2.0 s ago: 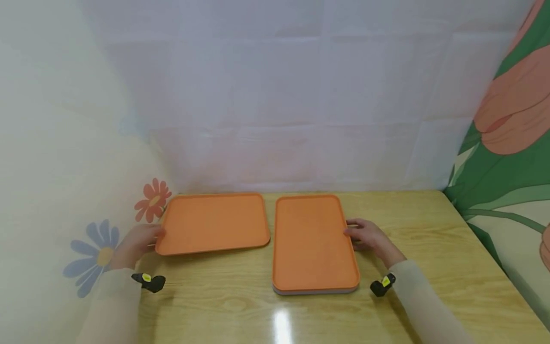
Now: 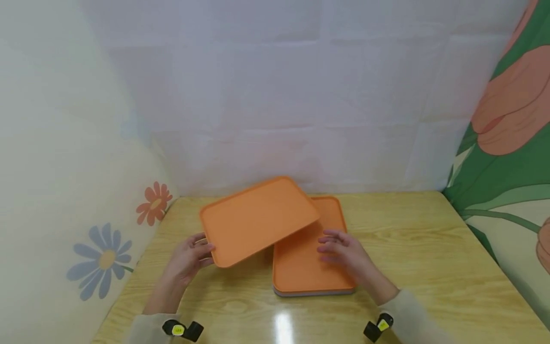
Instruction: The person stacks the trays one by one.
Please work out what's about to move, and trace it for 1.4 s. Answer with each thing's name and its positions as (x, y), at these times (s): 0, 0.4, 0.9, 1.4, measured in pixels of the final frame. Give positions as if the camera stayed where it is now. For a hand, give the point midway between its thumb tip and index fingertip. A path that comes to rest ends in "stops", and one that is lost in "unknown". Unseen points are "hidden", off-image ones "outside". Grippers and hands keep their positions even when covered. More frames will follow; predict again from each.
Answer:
orange tray: (260, 220) (277, 217) (293, 218) hidden
left hand: (196, 236) (215, 238) (239, 243) unknown

